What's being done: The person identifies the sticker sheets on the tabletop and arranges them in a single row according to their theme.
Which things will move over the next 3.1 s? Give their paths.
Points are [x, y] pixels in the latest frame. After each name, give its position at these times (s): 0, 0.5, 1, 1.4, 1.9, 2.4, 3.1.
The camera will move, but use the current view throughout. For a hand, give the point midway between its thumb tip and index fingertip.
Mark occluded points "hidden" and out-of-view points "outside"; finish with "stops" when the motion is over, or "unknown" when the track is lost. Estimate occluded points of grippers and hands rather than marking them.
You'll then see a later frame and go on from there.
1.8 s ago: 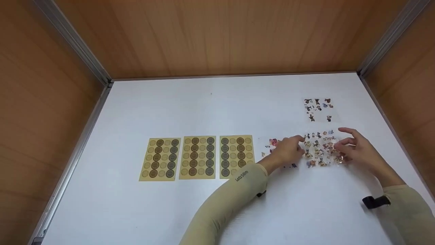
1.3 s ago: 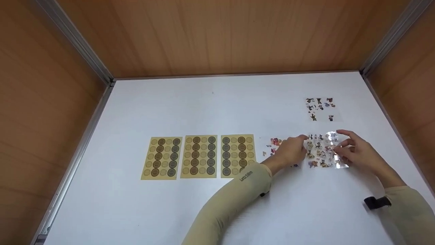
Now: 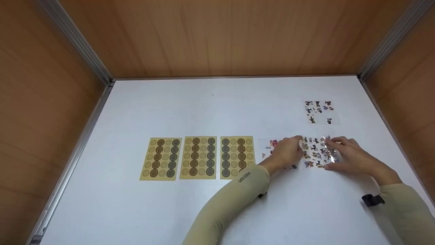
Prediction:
left hand: [298, 144] [304, 158] [306, 162] [306, 161] [307, 160] [309, 138] [308, 123]
right hand: [321, 154] [320, 154] [320, 156] [320, 156] [321, 155] [332, 131] [329, 113]

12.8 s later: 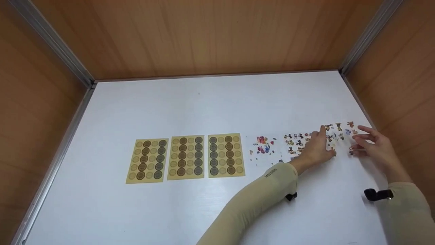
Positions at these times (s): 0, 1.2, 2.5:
left hand: [327, 139] [326, 142] [330, 165]

